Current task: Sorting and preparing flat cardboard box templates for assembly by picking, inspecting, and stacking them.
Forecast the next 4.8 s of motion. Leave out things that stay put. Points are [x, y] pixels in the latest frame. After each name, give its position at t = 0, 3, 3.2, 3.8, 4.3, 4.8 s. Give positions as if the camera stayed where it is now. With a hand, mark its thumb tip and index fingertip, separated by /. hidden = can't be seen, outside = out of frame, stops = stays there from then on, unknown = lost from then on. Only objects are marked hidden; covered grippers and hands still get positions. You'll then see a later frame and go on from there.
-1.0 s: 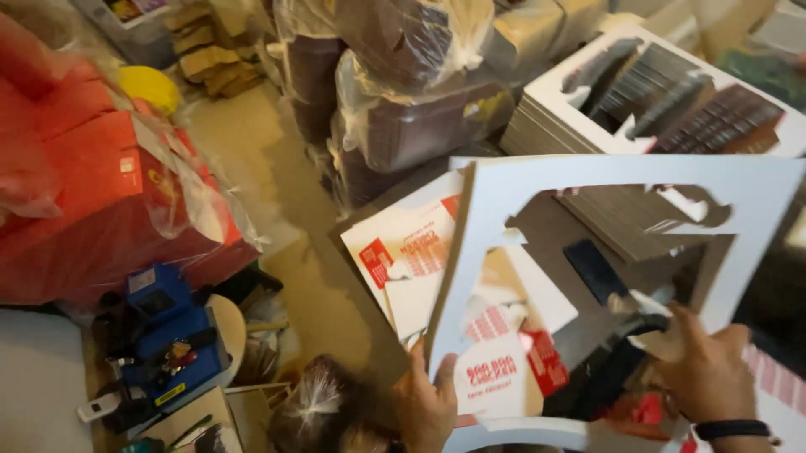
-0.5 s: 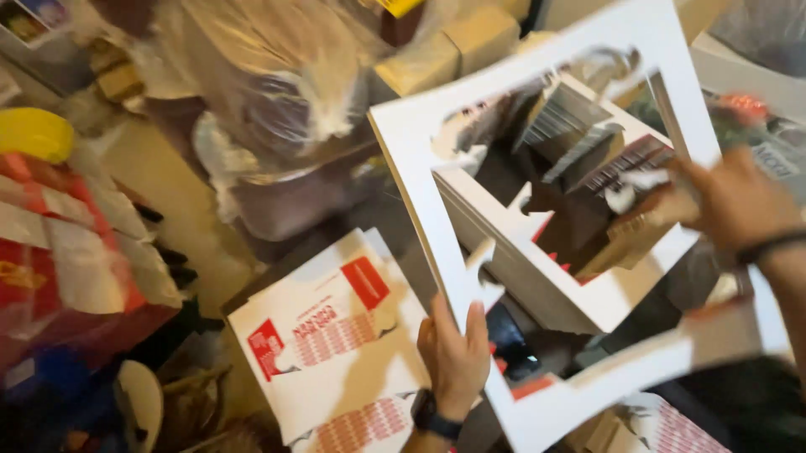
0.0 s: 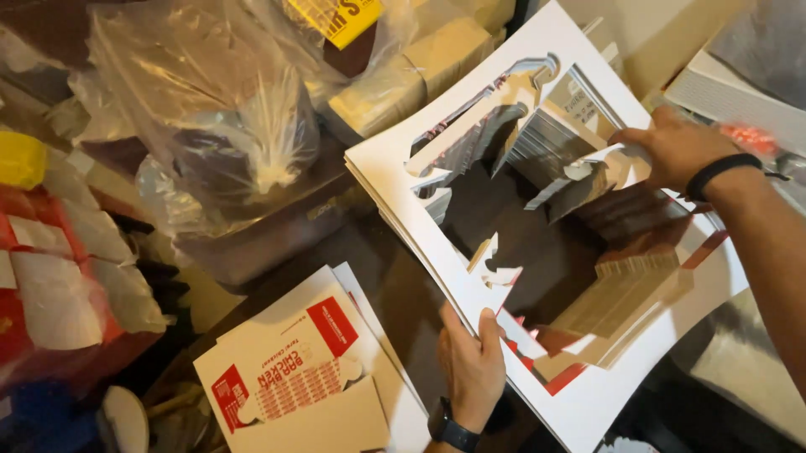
white cut-out cardboard frames: [548, 233] hidden hidden [515, 245] stops
bunch of red and white box templates: [315, 430] outside outside outside outside outside
left hand: [483, 313]/[471, 301] outside outside outside outside outside

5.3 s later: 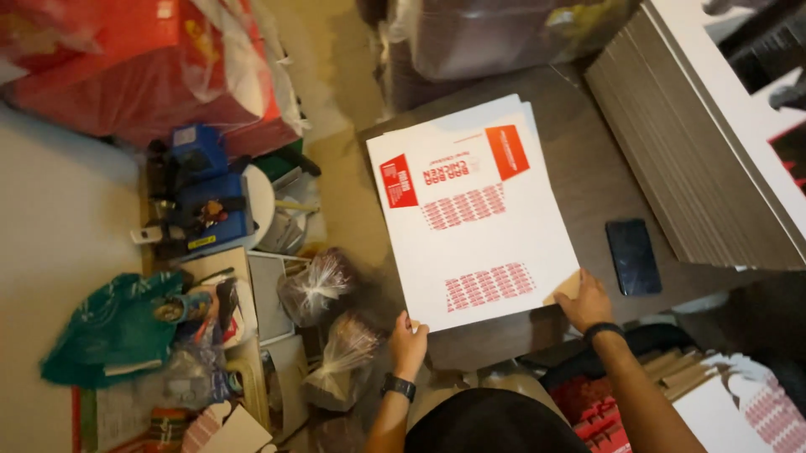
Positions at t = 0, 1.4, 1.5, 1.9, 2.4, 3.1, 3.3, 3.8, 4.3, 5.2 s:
bunch of die-cut cardboard sheets: [476, 216] [474, 219] [474, 218] [477, 215] [475, 218] [567, 265] [532, 245] [527, 243] [487, 232] [460, 252]
left hand: [422, 326]/[405, 311] [424, 296]/[413, 301] [424, 296]/[417, 301] [423, 296]/[416, 302] [431, 284]/[425, 288] [418, 389]/[410, 388] [384, 351]/[326, 327] [399, 329]/[364, 318] [402, 324]/[392, 329] [415, 328]/[404, 334]
right hand: [557, 294]/[581, 269] [562, 287]/[583, 269] [564, 285]/[582, 270] [567, 286]/[583, 269] [571, 282]/[582, 271] [649, 213]/[673, 184] [648, 188]/[660, 167] [626, 200]/[628, 165] [510, 161]/[543, 157] [422, 335]/[443, 334]

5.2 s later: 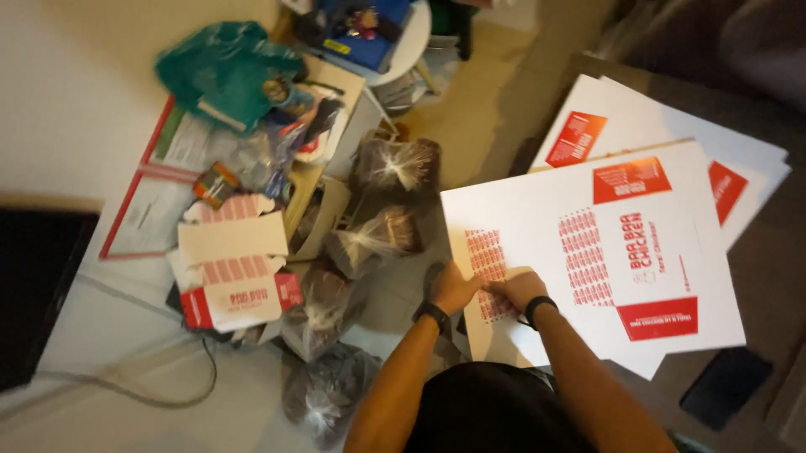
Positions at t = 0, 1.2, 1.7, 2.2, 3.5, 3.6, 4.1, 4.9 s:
bunch of die-cut cardboard sheets: [589, 258] [589, 263] [586, 259] [590, 260] [570, 264] [573, 267] [582, 296] [595, 293]
left hand: [485, 282]/[466, 277] [502, 335]/[569, 330] [508, 343]/[580, 330] [508, 337]/[577, 328] [498, 210]/[501, 177] [496, 204]/[493, 180] [512, 249]/[495, 233] [460, 255]/[439, 236]
right hand: [483, 291]/[500, 305] [513, 376]/[494, 353] [500, 368]/[490, 344] [509, 374]/[494, 366] [513, 353]/[508, 362] [519, 359]/[523, 371] [486, 245]/[483, 269] [496, 252]/[488, 273]

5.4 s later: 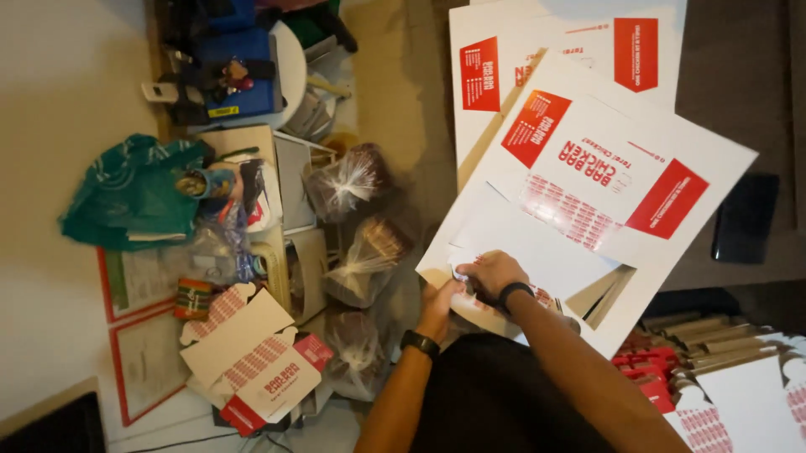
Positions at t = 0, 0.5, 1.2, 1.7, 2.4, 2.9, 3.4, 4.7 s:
bunch of die-cut cardboard sheets: [579, 214] [582, 206] [569, 212] [701, 194] [570, 193] [577, 181] [581, 176] [555, 206]
left hand: [469, 279]/[458, 269] [467, 289]/[451, 272] [472, 285]/[464, 275] [489, 346]/[490, 275] [465, 242]/[448, 252] [470, 231]/[448, 252] [464, 242]/[446, 254] [443, 240]/[426, 204]
right hand: [451, 275]/[469, 281] [455, 272]/[471, 276] [526, 316]/[539, 296] [753, 248]/[762, 235] [582, 135]/[579, 130] [474, 248]/[487, 257] [473, 243]/[490, 248] [608, 296]/[610, 300]

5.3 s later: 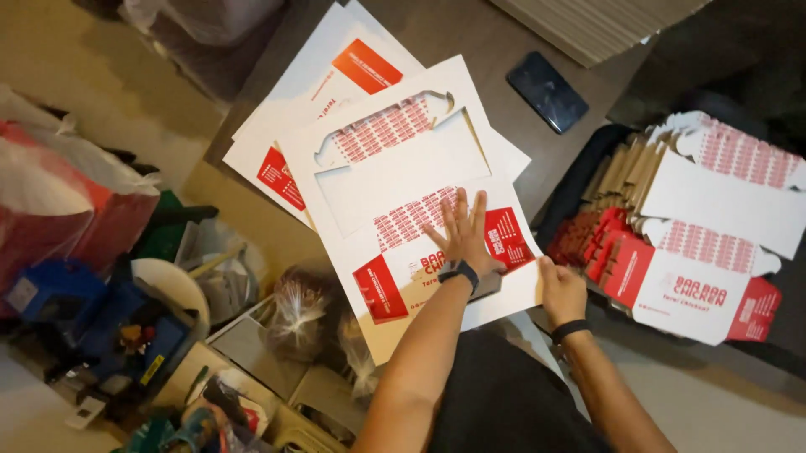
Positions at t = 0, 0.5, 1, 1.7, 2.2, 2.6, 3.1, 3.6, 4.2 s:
bunch of die-cut cardboard sheets: [413, 211] [418, 209] [427, 203] [418, 190] [425, 207] [409, 211] [413, 209] [417, 206] [433, 210]
left hand: [501, 268]/[483, 195] [500, 242]/[467, 181] [483, 223]/[448, 162] [492, 220]/[444, 161] [468, 184]/[430, 149] [480, 157]/[416, 129] [474, 193]/[436, 144] [464, 192]/[435, 145] [357, 250]/[340, 252]
right hand: [539, 259]/[540, 271] [519, 224]/[524, 224] [508, 183]/[502, 205] [488, 170]/[502, 191] [497, 197]/[500, 202] [476, 221]/[491, 218] [482, 207]/[492, 205] [477, 218]/[491, 217] [513, 200]/[520, 184]

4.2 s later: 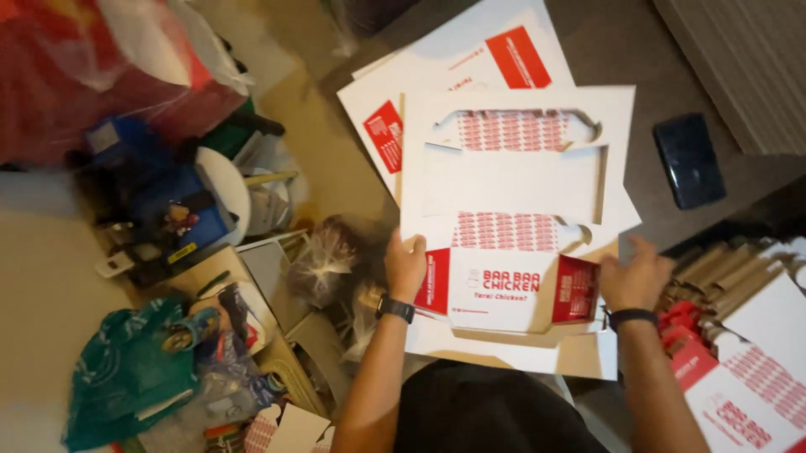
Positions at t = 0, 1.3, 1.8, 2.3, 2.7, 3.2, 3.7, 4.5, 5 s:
bunch of die-cut cardboard sheets: [514, 229] [519, 215] [527, 221] [521, 220] [538, 222] [524, 227] [534, 231] [531, 270] [626, 289]
left hand: [423, 235]/[403, 228] [436, 212]/[422, 215] [443, 229]/[422, 226] [441, 244]/[417, 243] [460, 254]/[437, 252] [454, 248]/[441, 250] [473, 273]/[435, 248] [436, 308]/[449, 257] [419, 307]/[435, 223]
right hand: [601, 255]/[615, 242] [439, 229]/[452, 249] [457, 240]/[460, 259] [457, 277]/[469, 288] [461, 273]/[465, 259] [607, 225]/[606, 216] [597, 266]/[611, 216] [627, 313]/[621, 261] outside

